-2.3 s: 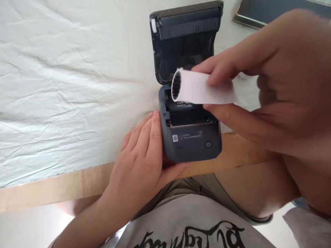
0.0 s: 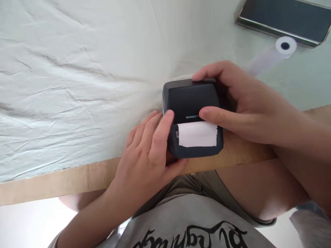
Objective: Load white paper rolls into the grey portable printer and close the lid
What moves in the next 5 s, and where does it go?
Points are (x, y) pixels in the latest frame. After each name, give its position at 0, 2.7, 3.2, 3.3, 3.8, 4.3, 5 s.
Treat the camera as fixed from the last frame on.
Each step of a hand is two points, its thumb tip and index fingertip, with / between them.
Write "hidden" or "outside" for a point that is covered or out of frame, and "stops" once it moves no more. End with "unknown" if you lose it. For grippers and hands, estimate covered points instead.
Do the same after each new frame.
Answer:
thin white paper roll with wide core: (197, 134) hidden hidden hidden (325, 44) stops
white paper roll with narrow core: (270, 57) (270, 57) (270, 57) (270, 57) (263, 62) (255, 73) (254, 77)
left hand: (184, 149)/(178, 109) (189, 147)/(165, 112) (190, 147)/(164, 111) (192, 147)/(166, 109) (193, 150)/(170, 104) (191, 151)/(168, 109) (193, 149)/(165, 110)

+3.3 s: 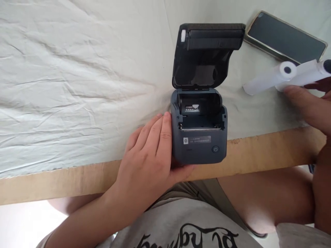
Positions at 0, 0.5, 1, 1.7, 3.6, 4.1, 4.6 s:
white paper roll with narrow core: (270, 79) (268, 80) (258, 88) (258, 92) (200, 119) (201, 127) (203, 145)
left hand: (196, 156)/(172, 115) (196, 158)/(178, 110) (194, 159)/(175, 114) (197, 157)/(172, 115) (195, 159)/(179, 111) (176, 154)/(190, 152) (176, 155)/(191, 149)

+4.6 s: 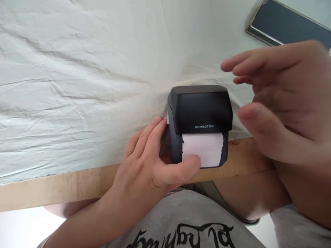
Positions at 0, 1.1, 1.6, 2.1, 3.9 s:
left hand: (175, 157)/(190, 153) (202, 174)/(172, 114) (198, 166)/(173, 109) (194, 158)/(184, 108) (192, 161)/(179, 115)

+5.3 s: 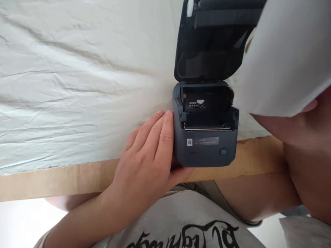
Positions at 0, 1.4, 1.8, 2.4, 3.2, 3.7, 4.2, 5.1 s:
thin white paper roll with wide core: hidden hidden hidden hidden (202, 118) (209, 122) (211, 142) (212, 136)
left hand: (193, 155)/(177, 110) (190, 156)/(181, 109) (191, 156)/(180, 110) (193, 158)/(185, 106) (190, 159)/(186, 112) (182, 155)/(197, 145) (182, 154)/(198, 145) (178, 152)/(193, 123)

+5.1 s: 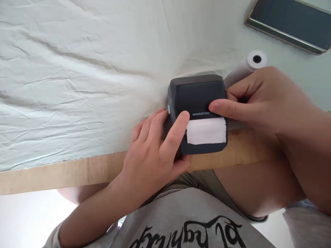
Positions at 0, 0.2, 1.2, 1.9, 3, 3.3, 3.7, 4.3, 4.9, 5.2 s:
thin white paper roll with wide core: (206, 130) (206, 130) (206, 130) (206, 130) (206, 130) (206, 130) (206, 130) (206, 130) (204, 104) (235, 88)
left hand: (177, 144)/(188, 114) (178, 145)/(189, 114) (182, 143)/(188, 109) (183, 144)/(187, 108) (206, 152)/(172, 96) (202, 150)/(172, 101) (192, 148)/(179, 105) (198, 150)/(169, 100) (197, 149)/(172, 100) (198, 147)/(169, 100)
right hand: (197, 109)/(251, 115) (204, 102)/(247, 118) (211, 100)/(250, 121) (212, 98)/(249, 118) (214, 96)/(251, 116) (216, 97)/(252, 117) (210, 105)/(241, 118) (236, 67)/(250, 71) (212, 95)/(199, 83) unknown

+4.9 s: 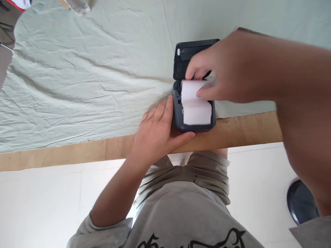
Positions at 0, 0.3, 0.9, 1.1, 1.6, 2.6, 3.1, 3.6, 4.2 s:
thin white paper roll with wide core: (195, 93) (217, 84) (255, 67) (260, 63) stops
white paper roll with narrow core: (226, 73) (226, 73) (226, 73) (226, 73) (225, 77) (194, 85) (194, 99) (195, 104) (196, 111)
left hand: (193, 132)/(174, 96) (194, 131)/(172, 97) (193, 132)/(171, 97) (192, 132)/(171, 96) (194, 130)/(171, 97) (194, 132)/(171, 97) (189, 132)/(188, 107) (187, 132)/(190, 115) (189, 131)/(183, 100)

